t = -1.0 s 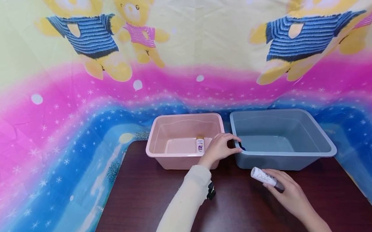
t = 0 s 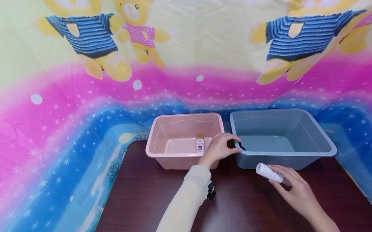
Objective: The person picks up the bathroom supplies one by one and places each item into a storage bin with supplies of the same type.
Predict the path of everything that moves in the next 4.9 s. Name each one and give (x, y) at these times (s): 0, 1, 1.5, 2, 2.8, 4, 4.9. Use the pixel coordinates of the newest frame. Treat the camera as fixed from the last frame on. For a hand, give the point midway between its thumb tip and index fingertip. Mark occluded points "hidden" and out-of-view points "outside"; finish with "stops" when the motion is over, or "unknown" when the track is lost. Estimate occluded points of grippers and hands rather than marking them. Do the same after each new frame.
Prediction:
white bottle with dark gray end: (273, 175) (275, 169) (275, 167) (275, 164) (276, 157) (280, 153) (281, 148)
right hand: (273, 175) (275, 170) (275, 167) (275, 165) (277, 158) (280, 153) (281, 149)

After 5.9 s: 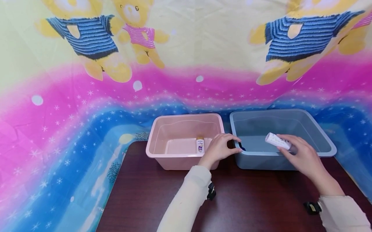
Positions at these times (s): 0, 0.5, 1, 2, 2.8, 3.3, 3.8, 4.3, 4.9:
white bottle with dark gray end: (281, 143) (280, 140) (279, 138) (275, 133) stops
right hand: (281, 143) (281, 140) (279, 137) (276, 133) stops

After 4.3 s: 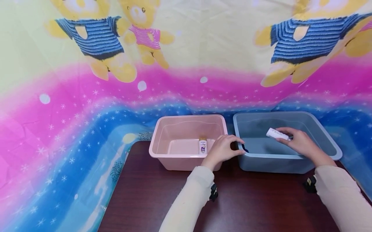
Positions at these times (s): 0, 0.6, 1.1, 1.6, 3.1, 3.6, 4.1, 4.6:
white bottle with dark gray end: (280, 135) (279, 135) (277, 135) (279, 135) (279, 152) stops
right hand: (279, 134) (278, 133) (277, 135) (278, 134) (284, 135) (288, 136) (290, 138) (292, 142)

